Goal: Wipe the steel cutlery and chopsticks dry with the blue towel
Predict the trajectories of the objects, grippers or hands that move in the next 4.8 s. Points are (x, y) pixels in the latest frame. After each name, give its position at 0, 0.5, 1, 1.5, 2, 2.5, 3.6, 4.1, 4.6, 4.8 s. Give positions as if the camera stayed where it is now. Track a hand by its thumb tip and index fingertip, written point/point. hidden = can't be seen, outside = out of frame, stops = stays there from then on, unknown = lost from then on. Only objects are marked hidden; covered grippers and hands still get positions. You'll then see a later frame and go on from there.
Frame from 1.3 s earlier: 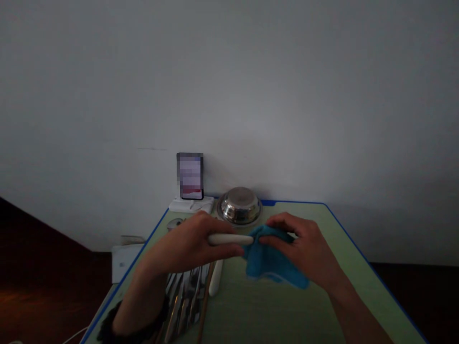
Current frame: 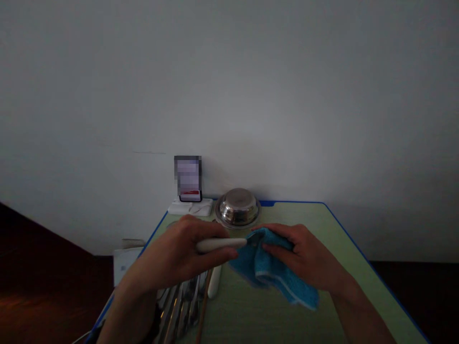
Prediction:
blue towel: (274, 268) (279, 265) (284, 255) (277, 257) (271, 258) (276, 268) (274, 264) (270, 266) (274, 266) (274, 268)
white-handled steel fork: (237, 243) (241, 239) (237, 229) (239, 262) (237, 270) (242, 289) (243, 282) (242, 280) stops
left hand: (236, 255)/(226, 257) (238, 248)/(234, 249) (232, 241)/(231, 240) (251, 242)/(247, 242) (247, 240)/(247, 240) (248, 247)/(246, 249) (251, 243)/(245, 252) (251, 247)/(242, 256) (250, 245)/(240, 254) (250, 245)/(239, 255)
right hand: (266, 247)/(252, 235) (276, 242)/(259, 230) (277, 233)/(264, 212) (269, 238)/(260, 229) (260, 239)/(255, 231) (262, 247)/(252, 235) (268, 248)/(262, 250) (262, 253)/(261, 256) (268, 250)/(269, 255) (267, 250)/(268, 254)

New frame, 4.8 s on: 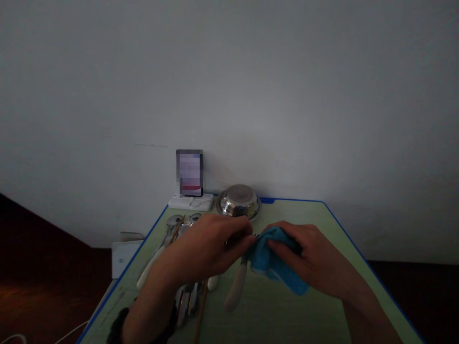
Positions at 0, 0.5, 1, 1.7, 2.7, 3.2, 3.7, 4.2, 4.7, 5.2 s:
blue towel: (276, 262) (275, 265) (288, 287) (299, 299) (265, 261) (271, 258) (278, 227) (267, 258) (279, 283) (272, 272)
white-handled steel fork: (242, 270) (241, 272) (240, 255) hidden (228, 259) (243, 264) (244, 232) (247, 244) stops
left hand: (253, 239)/(241, 248) (254, 241)/(242, 249) (257, 241)/(252, 243) (260, 245)/(265, 249) (248, 236)/(246, 238) (258, 234)/(254, 230) (248, 240)/(240, 249) (248, 252)/(239, 260) (247, 255)/(244, 257) (247, 237)/(226, 254)
right hand: (269, 244)/(270, 248) (264, 243)/(265, 249) (266, 240)/(270, 255) (272, 240)/(271, 258) (264, 244)/(266, 254) (268, 228)/(267, 234) (289, 208)/(282, 210) (262, 246)/(249, 231) (261, 253)/(267, 260) (261, 244)/(261, 248)

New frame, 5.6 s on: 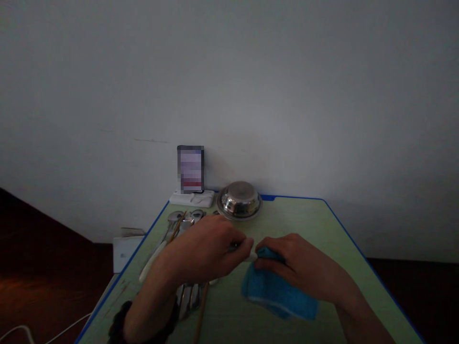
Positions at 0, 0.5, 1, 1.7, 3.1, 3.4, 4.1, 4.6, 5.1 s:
blue towel: (278, 288) (272, 258) (275, 270) (278, 269) (273, 251) (273, 256) (270, 243) (254, 272) (247, 263)
white-handled steel fork: (252, 255) (250, 240) (250, 241) (250, 237) (244, 259) (241, 262) (242, 247) (247, 230) (258, 215)
left hand: (252, 242)/(229, 260) (250, 230)/(229, 247) (248, 228)/(227, 245) (246, 225)/(227, 243) (257, 236)/(249, 239) (257, 236)/(249, 242) (246, 223)/(240, 227) (251, 211)/(244, 218) (258, 211)/(252, 216)
right hand: (256, 262)/(259, 260) (257, 243)/(266, 234) (260, 247)/(256, 243) (267, 237)/(269, 248) (267, 229)/(272, 238) (266, 234)/(272, 247) (278, 220)/(264, 221) (258, 228)/(262, 253) (263, 223)/(259, 244)

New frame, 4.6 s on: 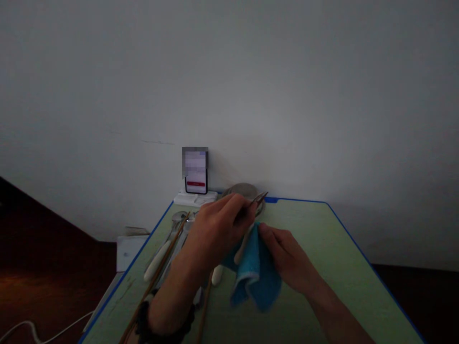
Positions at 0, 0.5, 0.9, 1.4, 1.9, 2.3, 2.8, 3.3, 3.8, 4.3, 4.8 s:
blue towel: (255, 269) (249, 261) (268, 264) (267, 271) (265, 267) (263, 269) (237, 233) (262, 236) (294, 269) (298, 262) (293, 259)
white-handled steel fork: (249, 227) (259, 214) (257, 222) (250, 240) (253, 231) (238, 216) (220, 200) (237, 207) (263, 221) (261, 223) (267, 213)
left hand: (253, 210)/(246, 216) (260, 210)/(254, 214) (247, 211)/(245, 216) (249, 244)/(235, 266) (253, 235)/(241, 257) (254, 231)/(241, 247) (227, 198)/(220, 217) (221, 194)/(216, 213) (263, 215)/(262, 224) (262, 230)/(254, 223) (261, 206)/(258, 209)
right hand: (259, 227)/(263, 251) (265, 222)/(261, 242) (262, 227)/(262, 238) (258, 241)/(261, 249) (259, 246)/(256, 242) (256, 235)/(259, 247) (226, 206)/(226, 212) (249, 223)/(248, 221) (267, 243)/(270, 236) (271, 240)/(270, 232) (272, 230)/(273, 233)

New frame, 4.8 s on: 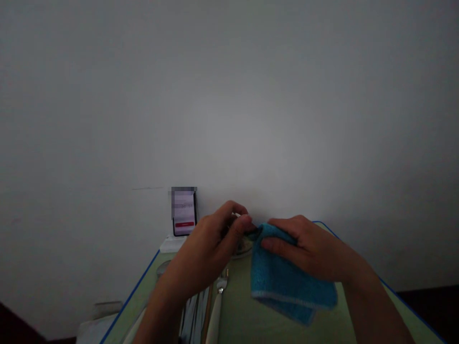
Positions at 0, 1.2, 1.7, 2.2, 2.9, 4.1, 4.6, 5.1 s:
blue towel: (290, 275) (285, 284) (281, 279) (281, 285) (283, 272) (279, 268) (277, 260) (277, 269)
white-handled steel fork: (255, 231) hidden (249, 238) (248, 240) (248, 243) (248, 238) (249, 233) (246, 240)
left hand: (247, 224)/(247, 229) (254, 232)/(248, 257) (237, 219)/(226, 244) (258, 223)/(246, 248) (234, 224)/(225, 250) (240, 246)/(243, 242) (237, 240)/(239, 222) (244, 246)/(243, 234)
right hand: (262, 246)/(266, 253) (257, 256)/(266, 264) (256, 256)/(256, 258) (252, 256)/(261, 265) (258, 250)/(258, 250) (256, 243)/(264, 247) (257, 248)/(255, 231) (254, 252)/(256, 246)

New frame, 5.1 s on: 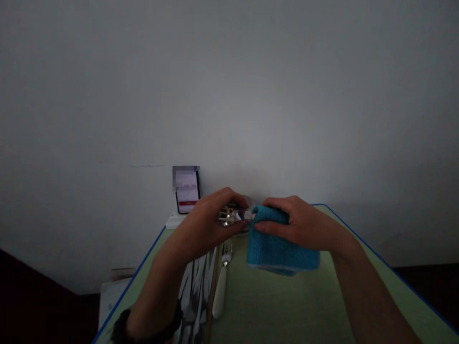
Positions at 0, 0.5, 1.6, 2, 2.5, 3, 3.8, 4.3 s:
left hand: (247, 222)/(246, 211) (236, 222)/(236, 213) (251, 225)/(251, 215) (236, 226)/(244, 206) (229, 223)/(233, 207) (240, 220)/(240, 208) (242, 221)/(242, 211) (241, 212)/(244, 218)
right hand: (257, 228)/(259, 223) (265, 228)/(265, 226) (265, 224)/(271, 228) (265, 216)/(276, 223) (266, 219)/(275, 225) (264, 224)/(269, 228) (262, 222)/(268, 226) (261, 221)/(267, 225)

